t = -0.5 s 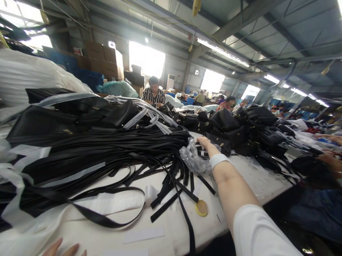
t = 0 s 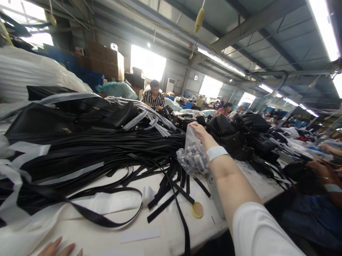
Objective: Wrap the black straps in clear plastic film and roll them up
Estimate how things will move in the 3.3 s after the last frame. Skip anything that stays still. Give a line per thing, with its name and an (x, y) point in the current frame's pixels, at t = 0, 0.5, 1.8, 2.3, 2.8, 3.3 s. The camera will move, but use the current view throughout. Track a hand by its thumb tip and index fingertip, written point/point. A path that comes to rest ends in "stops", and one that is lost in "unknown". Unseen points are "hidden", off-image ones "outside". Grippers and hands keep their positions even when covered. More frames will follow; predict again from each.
clear plastic bag of rolled straps: (193, 153) (197, 159) (200, 159) stops
long bare black strap: (104, 222) (104, 222) (104, 222) (104, 222) (95, 243) (94, 246)
white paper strip: (140, 235) (140, 235) (143, 238) (141, 240) (142, 239) (147, 240)
right hand: (188, 126)/(188, 127) (198, 141)/(200, 144) (152, 242)/(151, 235) (154, 241)/(152, 236) (156, 238)/(154, 232) (163, 244)/(159, 239)

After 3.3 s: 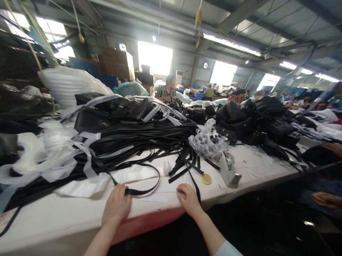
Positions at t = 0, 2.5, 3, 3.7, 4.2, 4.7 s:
long bare black strap: (136, 193) hidden hidden hidden (145, 200) (145, 200)
bunch of film-wrapped black straps: (162, 112) (154, 104) (154, 103) (143, 120) (141, 150) (142, 150)
right hand: (180, 195)/(176, 192) (163, 115)/(168, 113) (166, 113)/(166, 112) (142, 135)/(141, 134) (151, 152)/(151, 154) (155, 165)/(160, 166)

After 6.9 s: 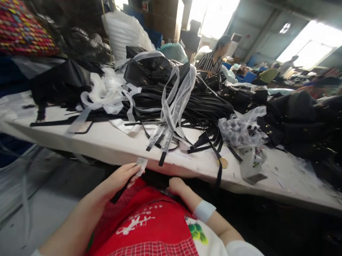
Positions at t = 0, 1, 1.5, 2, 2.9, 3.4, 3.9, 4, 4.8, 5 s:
single film-wrapped black strap: (138, 169) (162, 165) (156, 171) (154, 164) (167, 160) (147, 144) (159, 168) (155, 165) (158, 157) (163, 156)
left hand: (143, 166)/(141, 176) (157, 163)/(162, 163) (153, 159)/(153, 179) (151, 159)/(150, 162) (161, 159)/(154, 173) (142, 133)/(154, 139) (158, 160)/(152, 178) (153, 152)/(151, 173) (162, 164)/(157, 165) (161, 158)/(156, 171)

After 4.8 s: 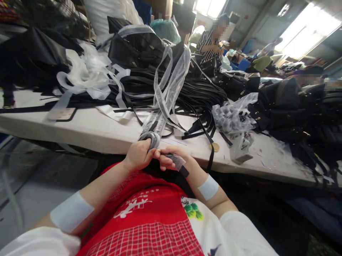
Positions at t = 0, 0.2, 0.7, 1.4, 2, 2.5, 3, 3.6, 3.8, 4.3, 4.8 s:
single film-wrapped black strap: (152, 142) (157, 141) (152, 158) (158, 178) (154, 182) (153, 182) (149, 181) (149, 180) (149, 182) (151, 182) (161, 186)
white paper strip: hidden hidden hidden hidden (166, 140) (165, 140) (165, 161) (157, 176) (153, 180) (156, 178) (151, 198)
left hand: (157, 148)/(152, 150) (155, 143)/(151, 156) (149, 141)/(155, 156) (163, 163)/(166, 166) (159, 167)/(156, 174) (157, 167)/(158, 172) (151, 166)/(155, 169) (153, 165)/(156, 169) (154, 165)/(156, 171) (157, 167)/(157, 173) (164, 174)/(165, 182)
right hand: (159, 146)/(156, 158) (184, 130)/(166, 140) (157, 155)/(152, 160) (162, 168)/(167, 176) (169, 143)/(169, 140) (171, 142)/(171, 143) (167, 175)/(162, 162) (158, 179)/(154, 175) (153, 181)/(150, 177) (153, 178)/(156, 179) (163, 166)/(164, 167)

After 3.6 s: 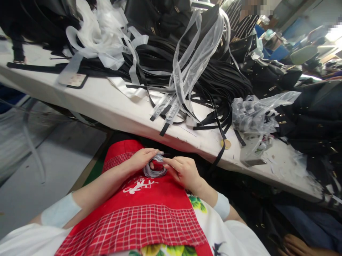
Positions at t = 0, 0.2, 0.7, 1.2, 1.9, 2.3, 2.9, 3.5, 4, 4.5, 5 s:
single film-wrapped black strap: (156, 166) (155, 167) (158, 168) (168, 174) (164, 167) (163, 165) (170, 161) (166, 159) (166, 163) (165, 171) (166, 170)
white paper strip: (165, 164) (159, 166) (163, 164) (156, 184) (168, 158) (168, 152) (173, 156) (169, 157) (170, 160) (169, 166) (168, 167)
left hand: (161, 151)/(163, 155) (163, 152)/(163, 157) (166, 154)/(164, 160) (173, 164)/(171, 171) (171, 153)/(167, 161) (171, 154)/(169, 159) (172, 157)/(173, 160) (170, 160)/(168, 152) (172, 161)/(170, 156) (174, 165)/(164, 173) (174, 165)/(165, 172)
right hand: (166, 167)/(162, 162) (159, 167)/(156, 162) (160, 165)/(163, 166) (171, 154)/(171, 155) (169, 154)/(170, 157) (170, 146)/(169, 154) (171, 150)/(168, 152) (172, 149)/(167, 155) (169, 157)/(169, 157) (169, 159)/(167, 160) (170, 161)/(169, 161)

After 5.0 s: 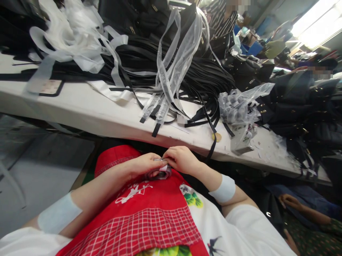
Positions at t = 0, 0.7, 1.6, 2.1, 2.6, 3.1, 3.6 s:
single film-wrapped black strap: (162, 170) (171, 161) (173, 174) (166, 166) (174, 156) (178, 156) (181, 156)
white paper strip: (164, 167) (176, 157) (176, 170) (170, 159) (175, 152) (178, 155) (181, 158)
left hand: (169, 164)/(161, 172) (178, 149)/(172, 161) (182, 172)/(170, 181) (173, 158)/(169, 167) (178, 150)/(179, 155) unknown
right hand: (166, 161)/(164, 161) (176, 158)/(174, 153) (176, 166)/(174, 167) (174, 161)/(169, 158) (241, 143)/(237, 139) (258, 145)/(253, 147) (242, 150)/(238, 155)

